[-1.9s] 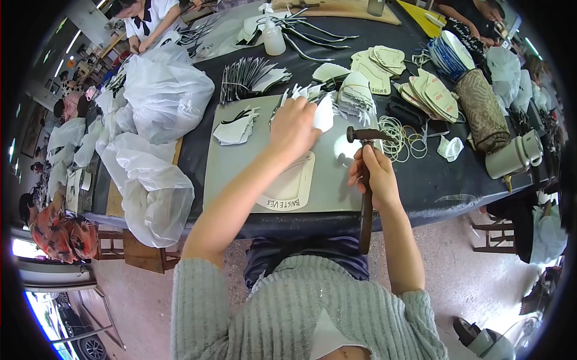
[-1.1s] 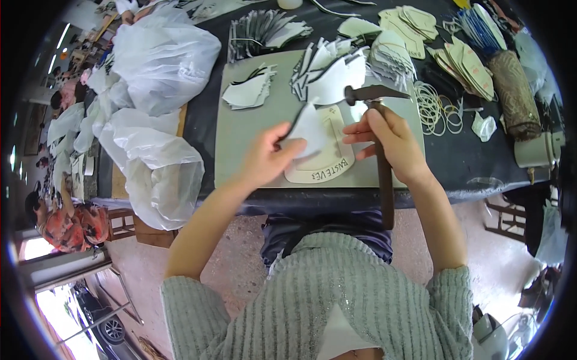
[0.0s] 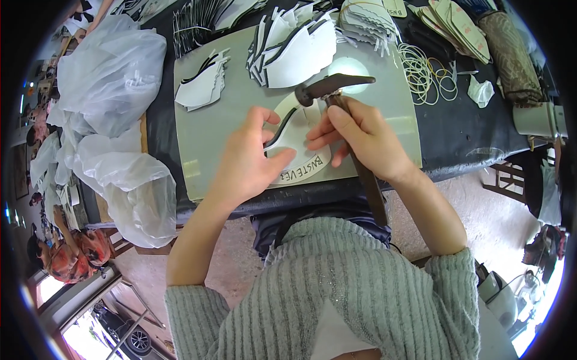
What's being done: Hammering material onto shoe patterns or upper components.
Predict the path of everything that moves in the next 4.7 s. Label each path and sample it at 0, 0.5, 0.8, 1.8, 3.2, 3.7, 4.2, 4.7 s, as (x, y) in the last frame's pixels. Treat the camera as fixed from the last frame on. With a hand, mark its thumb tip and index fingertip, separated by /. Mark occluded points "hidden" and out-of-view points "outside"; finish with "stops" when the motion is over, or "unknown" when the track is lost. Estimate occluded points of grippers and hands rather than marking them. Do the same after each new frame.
hammer with wooden handle: (336, 100) (331, 101) (332, 102) (348, 80) (336, 127) (326, 125) (326, 118) (327, 118)
white shoe upper piece with black edge: (294, 138) (293, 142) (293, 144) (308, 149) (311, 157) stops
cream shoe pattern template with lettering: (298, 143) (298, 143) (298, 143) (303, 140) (302, 154) (299, 154) (301, 154) (298, 158)
left hand: (287, 151)/(271, 122) (268, 150)/(255, 130) (270, 150)/(255, 130) (317, 179)/(307, 125) (299, 144)/(299, 135) (298, 156)/(299, 139) (294, 166)/(296, 146) (291, 162)/(290, 145)
right hand: (331, 106)/(321, 121) (326, 110)/(320, 123) (326, 110)/(321, 123) (341, 88)/(339, 102) (339, 140)/(359, 135) (336, 138)/(355, 130) (333, 132)/(352, 124) (334, 134)/(353, 130)

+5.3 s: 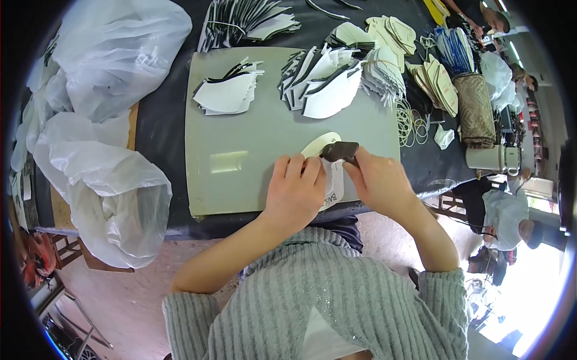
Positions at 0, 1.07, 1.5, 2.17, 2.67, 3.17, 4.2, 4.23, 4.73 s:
left hand: (314, 183)/(318, 164) (309, 174)/(310, 164) (307, 156)/(303, 156) (313, 158)/(311, 150) (310, 176)/(316, 157) (313, 179)/(317, 158) (306, 176)/(310, 162) (307, 177)/(311, 163) (307, 180)/(311, 168)

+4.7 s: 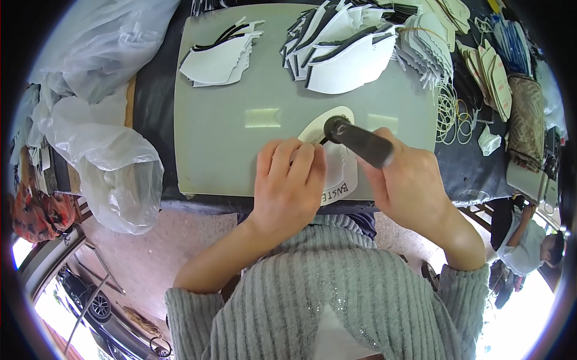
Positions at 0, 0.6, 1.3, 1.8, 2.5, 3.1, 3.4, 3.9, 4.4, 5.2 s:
hammer with wooden handle: (363, 142) (361, 148) (352, 142) (342, 156) (336, 161) (336, 161) (336, 170) (331, 178) (326, 181) (304, 172)
white shoe upper piece with black edge: (333, 166) (331, 168) (328, 167) (325, 172) (322, 178) (316, 181) (311, 184) (310, 185) (310, 182) (311, 175)
cream shoe pattern template with lettering: (330, 160) (329, 162) (326, 162) (324, 163) (320, 167) (311, 171) (310, 170) (310, 171) (310, 168) (305, 171)
left hand: (311, 166)/(317, 152) (309, 168)/(313, 156) (301, 173)/(308, 161) (301, 171)/(307, 160) (296, 177)/(301, 166) (291, 182)/(289, 175) (291, 182)/(291, 176) (294, 183)/(292, 177) (290, 180)/(292, 173) (276, 170)/(269, 173)
right hand: (357, 162)/(378, 159) (353, 164)/(374, 160) (354, 162)/(374, 159) (351, 172)/(371, 164) (346, 171)/(365, 165) (347, 167)/(364, 153) (345, 177)/(361, 161) (337, 186)/(355, 175) (329, 190)/(351, 183) (317, 185)/(338, 180)

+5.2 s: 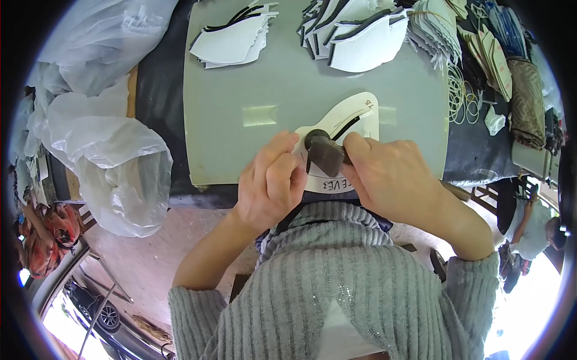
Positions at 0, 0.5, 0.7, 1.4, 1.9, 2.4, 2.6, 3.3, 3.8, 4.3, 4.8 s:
hammer with wooden handle: (328, 154) (409, 95) (405, 108) (372, 111) (416, 85) (344, 83) (350, 72) (384, 94) (383, 94) (382, 93) (422, 78)
white shoe upper piece with black edge: (339, 155) (343, 154) (344, 153) (343, 156) (361, 126) (232, 70) (240, 28) (253, 20) stops
white shoe upper piece with black edge: (368, 46) (368, 46) (368, 46) (368, 46) (368, 46) (368, 46) (368, 46) (368, 46) (374, 31) (383, 29) (394, 88)
cream shoe pattern template with lettering: (338, 148) (345, 149) (346, 147) (348, 153) (364, 145) stops
left hand: (297, 154)/(292, 156) (299, 150)/(297, 135) (303, 151)/(302, 137) (304, 148)/(302, 138) (357, 140)/(335, 136) (202, 56)/(194, 78) (217, 5)/(198, 17) (350, 49)/(350, 23) (347, 48)/(353, 17) (356, 46)/(364, 29) (396, 86)/(385, 49)
right hand: (343, 167)/(364, 160) (396, 123)/(404, 119) (398, 128)/(410, 126) (379, 129)/(393, 126) (403, 105)/(389, 114) (341, 89)/(330, 106) (346, 78)/(333, 97) (382, 102)/(368, 115) (381, 104)/(370, 121) (380, 103)/(368, 116) (395, 105)/(392, 84)

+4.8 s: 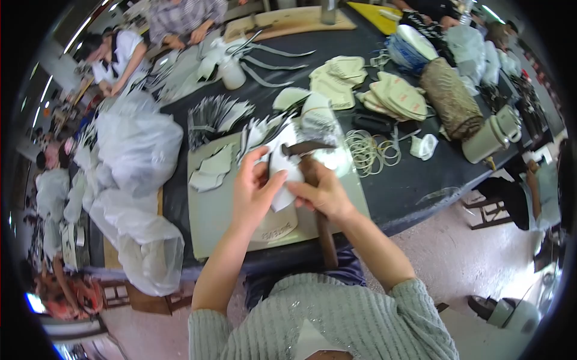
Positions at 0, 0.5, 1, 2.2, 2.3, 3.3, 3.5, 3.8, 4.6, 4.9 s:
hammer with wooden handle: (307, 159) (301, 182) (302, 179) (293, 190) (293, 190) (288, 189) (293, 182) (294, 185) (298, 190) (298, 190)
white shoe upper piece with black edge: (283, 175) (258, 211) (272, 209) (272, 215) (272, 213) (275, 215) (278, 213) stops
left hand: (284, 174)/(274, 156) (256, 206)/(250, 194) (276, 212)/(268, 185) (268, 215)/(251, 190) (266, 213)/(249, 191) (282, 251)/(270, 219) (294, 245)/(279, 210) (278, 229)/(269, 210) (276, 208)/(274, 198) (275, 203)/(275, 198)
right hand: (289, 185)/(292, 173) (296, 199)/(299, 200) (298, 192)/(298, 196) (291, 204)/(290, 204) (291, 203)/(291, 204) (294, 202)/(301, 197) (297, 195)/(308, 186) (304, 194)/(311, 185) (306, 197)/(315, 189) (305, 196)/(315, 188)

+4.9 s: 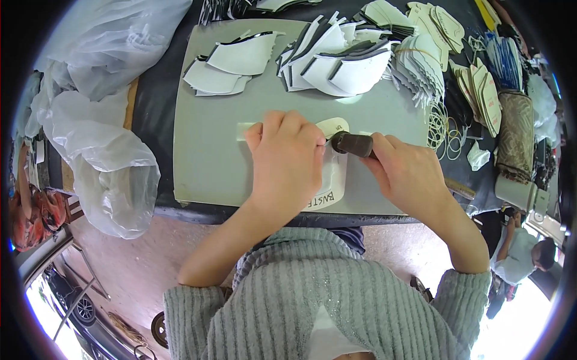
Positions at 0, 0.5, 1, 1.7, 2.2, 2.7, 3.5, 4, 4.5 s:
left hand: (315, 148)/(320, 143) (310, 165)/(319, 154) (313, 175)/(318, 154) (313, 173)/(317, 151) (305, 176)/(312, 156) (307, 178)/(312, 156) (303, 178)/(309, 160) (303, 177)/(306, 164) (307, 158)/(300, 150)
right hand: (364, 158)/(381, 154) (368, 156)/(383, 150) (367, 155)/(382, 147) (361, 155)/(378, 148) (357, 157)/(376, 153) (357, 162)/(376, 158) (349, 165)/(369, 159) (359, 160)/(377, 156) (357, 163)/(377, 158)

